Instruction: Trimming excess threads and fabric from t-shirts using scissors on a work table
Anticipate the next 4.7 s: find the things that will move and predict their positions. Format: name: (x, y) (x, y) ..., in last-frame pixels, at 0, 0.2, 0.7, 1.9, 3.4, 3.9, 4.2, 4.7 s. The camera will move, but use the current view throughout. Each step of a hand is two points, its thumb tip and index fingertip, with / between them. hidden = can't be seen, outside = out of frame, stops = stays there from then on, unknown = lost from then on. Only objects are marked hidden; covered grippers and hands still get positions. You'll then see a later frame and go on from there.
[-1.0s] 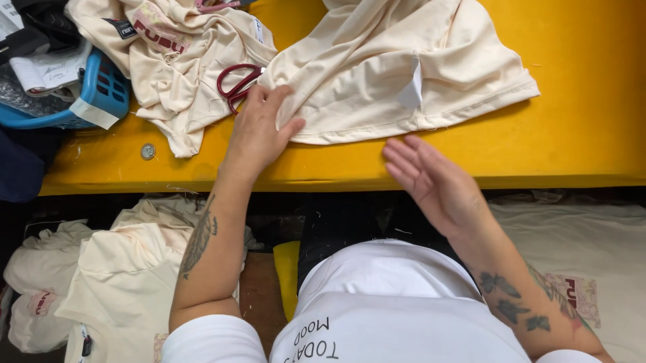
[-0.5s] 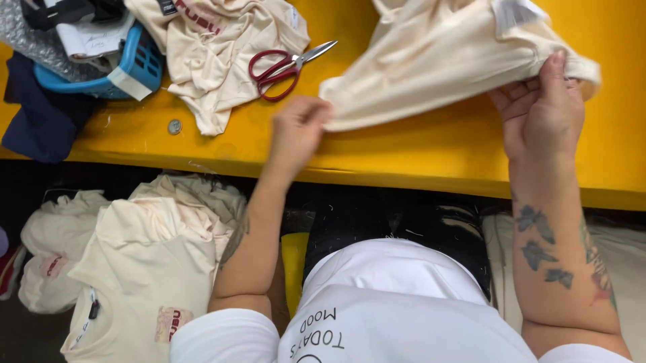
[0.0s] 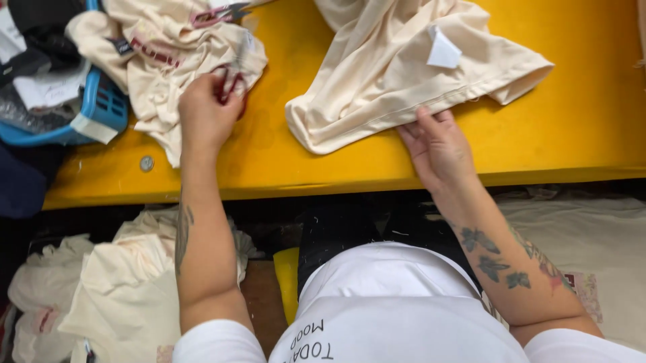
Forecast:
cream t-shirt with white care tag: (406, 69) (404, 68) (400, 70) (395, 65) (398, 62) stops
red-handled scissors: (233, 77) (275, 107) (333, 129) (380, 128) (387, 123) (386, 120) (389, 122) (379, 118)
left hand: (239, 93)/(224, 84) (300, 117)/(288, 105) (319, 156)/(321, 129) (346, 154)/(363, 123) (350, 147)/(367, 122) (354, 143)/(369, 117) (358, 143)/(376, 114) (345, 142)/(363, 111)
right hand: (419, 111)/(423, 95) (413, 116)/(418, 98) (427, 106)/(435, 87) (419, 116)/(426, 100) (428, 112)/(437, 100) (447, 102)/(455, 94) (435, 109)/(444, 101) (449, 99)/(459, 86)

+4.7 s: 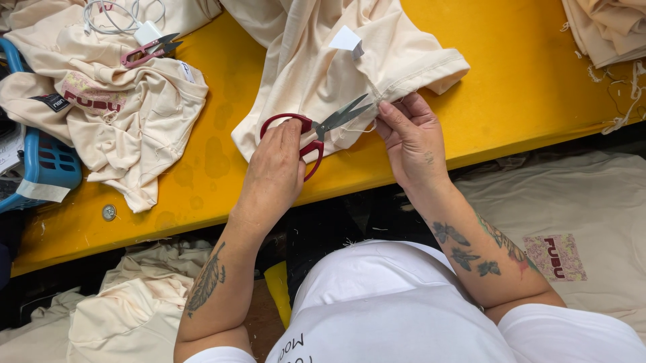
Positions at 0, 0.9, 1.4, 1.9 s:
cream t-shirt with white care tag: (333, 61) (347, 66) stops
red-handled scissors: (315, 131) (220, 114) (208, 129) (208, 129)
left hand: (292, 158)/(302, 125) (225, 134)/(206, 124) (121, 96)/(130, 86) (56, 81)/(44, 64)
right hand: (380, 100)/(387, 85) (286, 246)/(292, 252) (152, 206)/(147, 195) (143, 204)/(139, 200)

